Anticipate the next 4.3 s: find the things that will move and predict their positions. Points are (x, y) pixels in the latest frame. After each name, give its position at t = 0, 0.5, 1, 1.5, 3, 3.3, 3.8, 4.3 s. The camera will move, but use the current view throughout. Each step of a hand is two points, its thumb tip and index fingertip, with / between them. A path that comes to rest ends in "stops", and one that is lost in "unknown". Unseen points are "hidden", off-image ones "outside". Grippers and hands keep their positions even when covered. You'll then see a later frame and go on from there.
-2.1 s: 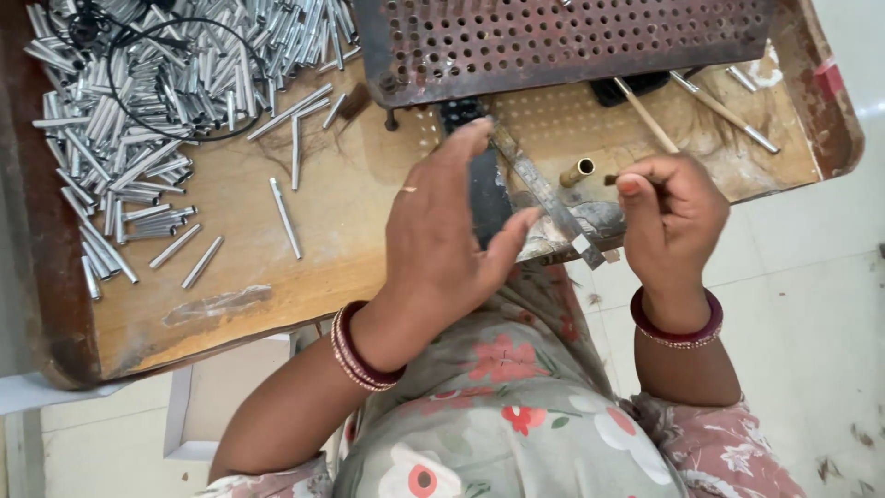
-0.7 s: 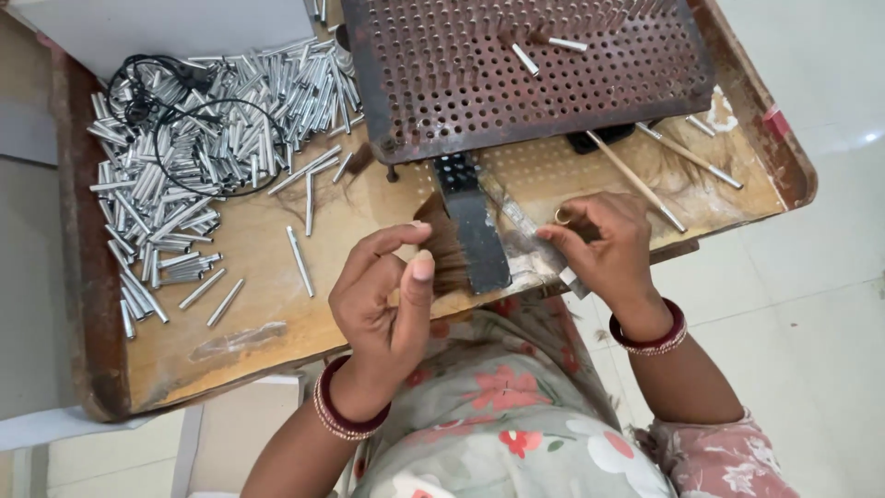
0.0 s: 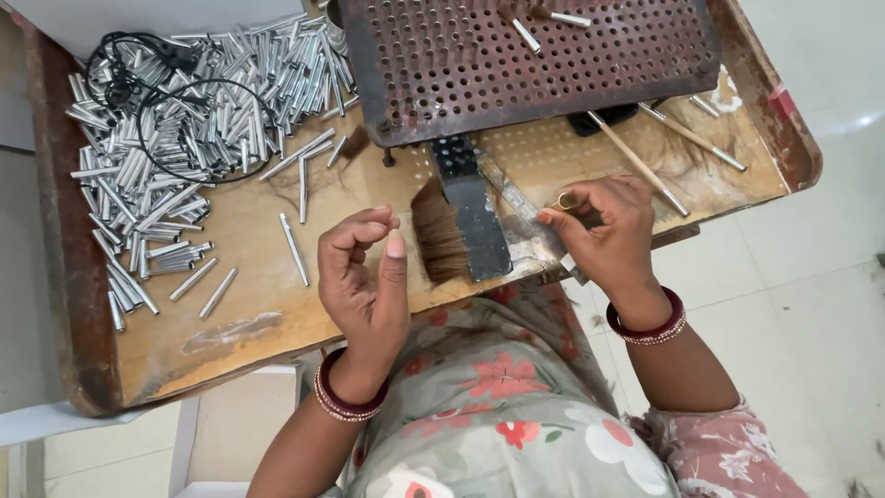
brass tube mould: (567, 202) (559, 205) (548, 203) stops
brown bristle tuft: hidden hidden (555, 268) (543, 287) hidden hidden hidden hidden
silver ferrule: hidden hidden hidden hidden (536, 303) (532, 307) (526, 319) (520, 308)
left hand: (396, 239)/(378, 227) (399, 242)/(379, 230) (533, 280)/(529, 256) (529, 286)/(530, 295) (510, 310)/(511, 293) (505, 314)/(510, 295) (496, 326)/(503, 307) (493, 318)/(493, 297)
right hand: (539, 212)/(565, 201) (561, 193)/(575, 191) (593, 263)/(578, 262) (539, 305)/(550, 272) (584, 293)/(571, 288) (571, 301)/(562, 296) (542, 323)/(557, 306) (550, 331)/(562, 292)

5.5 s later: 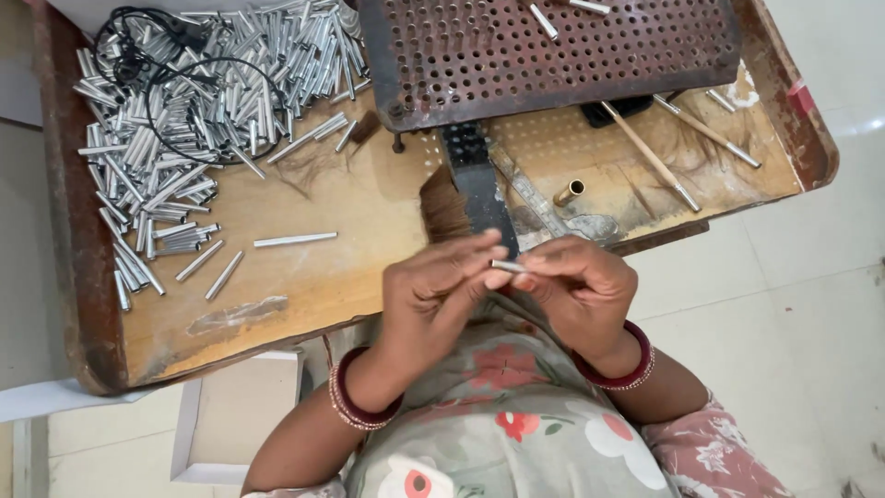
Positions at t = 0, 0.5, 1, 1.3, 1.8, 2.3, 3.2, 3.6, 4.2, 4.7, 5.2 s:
wooden stick with metal tips: (650, 156) (675, 144) (540, 295) (531, 291) (623, 178) stops
brown bristle tuft: hidden (476, 241) (464, 277) (408, 260) (460, 301) (486, 303) (530, 306) (589, 265) (567, 292) (537, 143) hidden
silver ferrule: (509, 266) (435, 253) (437, 254) (452, 261) (496, 302) (523, 325) (554, 324) (605, 293) (580, 328) (564, 157) hidden
left hand: (487, 271)/(488, 250) (437, 258)/(433, 244) (431, 266)/(433, 252) (447, 274)/(444, 268) (503, 308)/(489, 302) (490, 312)/(497, 303) (541, 332)/(535, 320) (560, 348)/(550, 322) (571, 319)/(568, 311) (450, 253)/(442, 217) (492, 304)/(436, 202)
right hand: (529, 277)/(541, 265) (684, 169)/(705, 167) (566, 298)/(575, 287) (556, 294)/(563, 283) (536, 293)/(542, 255) (525, 330)/(530, 308) (549, 347)/(565, 330) (614, 298)/(611, 289) (575, 336)/(592, 334) (571, 177)/(578, 167) (510, 270)/(516, 250)

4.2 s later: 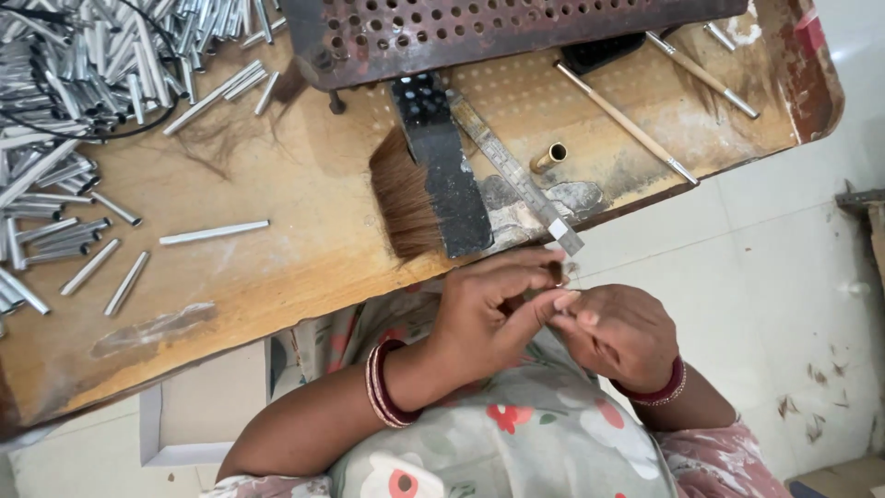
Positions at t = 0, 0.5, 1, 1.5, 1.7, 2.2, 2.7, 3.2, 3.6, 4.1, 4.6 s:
brass tube mould: (548, 158) (548, 158) (548, 158) (548, 158) (548, 158) (548, 158) (548, 158) (548, 158) (570, 159) (579, 164) (566, 169)
brown bristle tuft: (556, 274) (528, 82) hidden hidden hidden hidden hidden hidden outside stops
silver ferrule: (566, 302) (552, 104) hidden hidden hidden outside stops
brown bristle tuft: hidden hidden hidden hidden hidden (417, 238) (486, 282) (593, 194) hidden hidden hidden
left hand: (557, 295)/(553, 286) (414, 231)/(402, 187) (467, 290)/(395, 166) (334, 279)/(285, 238) (377, 271)/(356, 228) (407, 259)/(399, 243) (476, 293)/(466, 298) (511, 299)/(496, 287) (567, 204)/(569, 92) (562, 196)/(587, 56) (399, 236)/(375, 254)
right hand: (559, 310)/(579, 308) (563, 130)/(571, 116) (488, 243)/(495, 220) (428, 265)/(431, 249) (417, 242)/(428, 233) (433, 235)/(449, 230) (495, 287)/(520, 274) (609, 207)/(608, 199) (592, 145)/(598, 145) (554, 233)/(599, 128) (540, 178)/(566, 160)

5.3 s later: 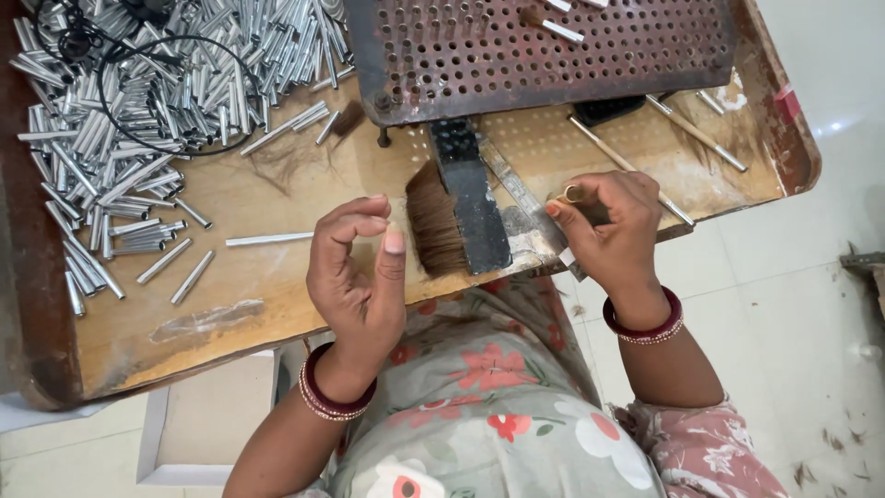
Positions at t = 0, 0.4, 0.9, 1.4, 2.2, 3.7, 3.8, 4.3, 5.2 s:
brown bristle tuft: hidden hidden (583, 231) (573, 281) (595, 239) (536, 305) (536, 307) (550, 311) (515, 320)
silver ferrule: hidden hidden hidden hidden hidden (516, 305) (518, 308) (513, 309) (540, 320)
left hand: (395, 231)/(380, 224) (400, 232)/(383, 224) (518, 257)/(506, 226) (543, 273)/(542, 285) (188, 275)/(178, 265) (497, 305)/(495, 295) (498, 307)/(497, 296) (487, 309)/(492, 297) (497, 324)/(506, 305)
right hand: (548, 202)/(572, 190) (561, 183)/(577, 168) (619, 228)/(606, 220) (576, 292)/(573, 252) (605, 243)/(612, 233) (552, 302)/(547, 292) (548, 306)/(547, 292) (535, 371)/(542, 277) (552, 329)/(552, 294)

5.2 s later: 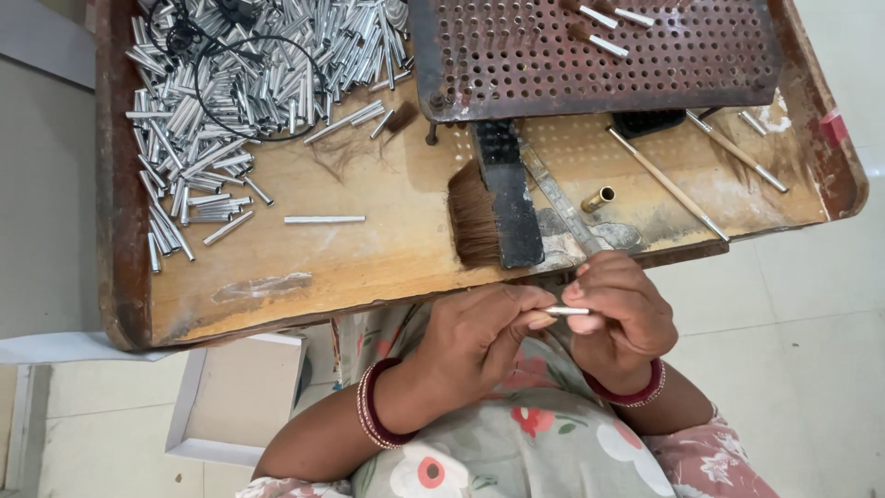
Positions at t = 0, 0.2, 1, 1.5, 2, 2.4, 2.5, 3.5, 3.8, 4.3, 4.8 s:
wooden stick with metal tips: (668, 184) (668, 184) (575, 284) (548, 279) (655, 173) stops
brown bristle tuft: (543, 310) (534, 299) (500, 261) (440, 235) (508, 286) (543, 283) (548, 283) (614, 277) (611, 281) (596, 308) (563, 194)
silver ferrule: (568, 311) (596, 267) (461, 241) (470, 249) (526, 295) (548, 320) (547, 320) (623, 301) (625, 301) (614, 331) (585, 211)
left hand: (525, 313)/(535, 295) (439, 241)/(445, 213) (453, 250)/(455, 241) (468, 257)/(465, 258) (533, 303)/(521, 290) (518, 304)/(522, 299) (516, 301)/(521, 300) (581, 358)/(564, 313) (573, 349)/(562, 310) (594, 319)/(589, 310) (503, 246)/(501, 207)
right hand: (579, 320)/(582, 288) (610, 277)/(610, 265) (593, 277)/(612, 268) (563, 280)/(573, 277) (556, 298)/(563, 260) (548, 327)/(552, 307) (549, 328)/(555, 309) (621, 308)/(633, 295) (638, 304)/(633, 295) (602, 323)/(620, 324) (598, 214)/(607, 208)

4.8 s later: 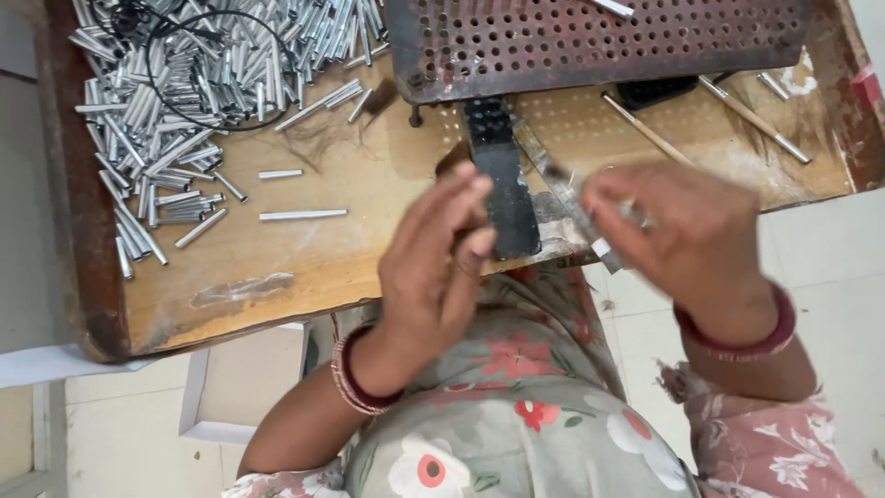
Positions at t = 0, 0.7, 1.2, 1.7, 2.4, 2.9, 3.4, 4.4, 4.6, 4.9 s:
brass tube mould: (588, 180) (588, 180) (588, 180) (588, 180) (588, 180) (588, 180) (597, 185) (611, 193) (613, 191) (615, 179)
brown bristle tuft: (556, 173) hidden hidden hidden hidden outside stops
silver ferrule: (581, 191) hidden hidden (613, 8) stops
brown bristle tuft: hidden hidden hidden (464, 245) (518, 275) (639, 185) hidden hidden hidden hidden
left hand: (488, 235)/(484, 192) (483, 276)/(428, 167) (407, 259)/(362, 201) (461, 261)/(453, 238) (512, 274)/(506, 281) (469, 192)/(427, 145) (601, 203)/(639, 113) (424, 218)/(412, 227) (421, 218)/(403, 210) (420, 218)/(404, 210)
right hand: (592, 195)/(602, 189) (608, 243)/(543, 151) (475, 252)/(477, 243) (477, 238)/(492, 238) (517, 282)/(535, 261) (657, 188)/(654, 195) (634, 182)/(641, 180) (583, 193)/(609, 181) stops

